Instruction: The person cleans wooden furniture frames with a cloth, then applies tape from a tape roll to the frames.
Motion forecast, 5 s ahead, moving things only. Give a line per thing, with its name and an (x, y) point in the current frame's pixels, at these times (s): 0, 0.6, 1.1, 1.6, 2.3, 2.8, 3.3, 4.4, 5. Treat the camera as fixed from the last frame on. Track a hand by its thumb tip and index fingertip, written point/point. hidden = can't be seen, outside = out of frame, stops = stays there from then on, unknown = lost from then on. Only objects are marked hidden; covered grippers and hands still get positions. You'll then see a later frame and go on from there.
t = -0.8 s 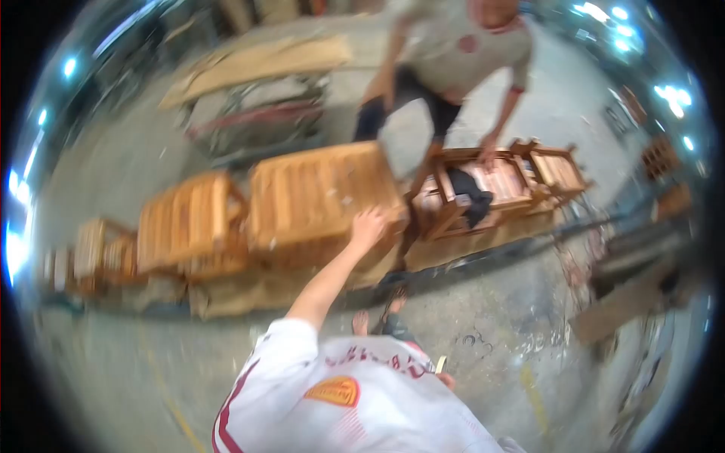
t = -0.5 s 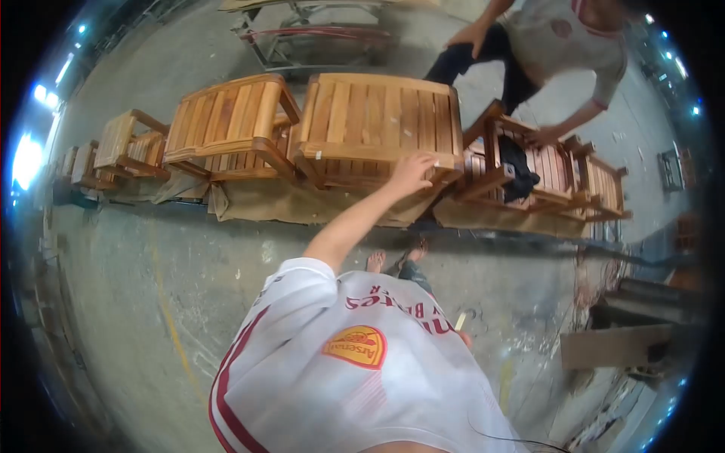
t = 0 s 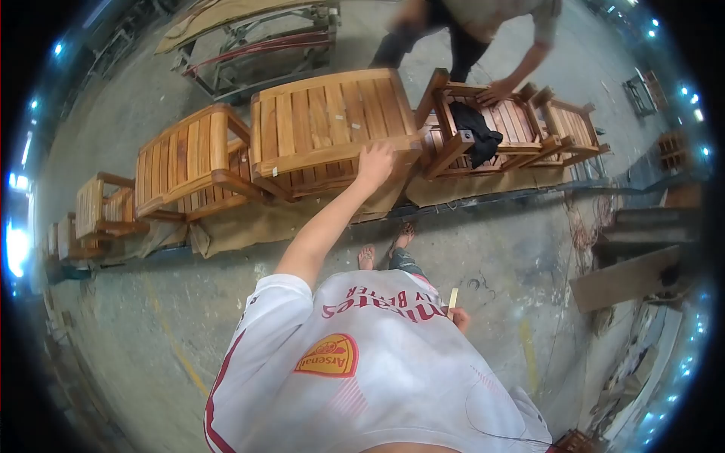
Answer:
black cloth: (478, 134) (478, 134) (478, 134) (478, 134) (479, 121) (471, 121) (476, 119) (476, 118) (485, 122)
small pale yellow stick: (453, 299) (464, 309) (526, 318) (556, 306) (582, 168) (552, 123) hidden hidden hidden
left hand: (391, 169)/(390, 146) (402, 171)/(393, 158) (501, 200)/(502, 180) (493, 153)/(490, 134) (500, 136)/(492, 136) (489, 128)/(483, 133) (493, 125)/(485, 132) (495, 125)/(485, 131) (504, 122)/(497, 129)
right hand: (449, 325)/(453, 307) (461, 333)/(460, 318) (519, 327)/(519, 324) (551, 305)/(551, 305) (580, 170)/(580, 168) (551, 123)/(551, 120) stops

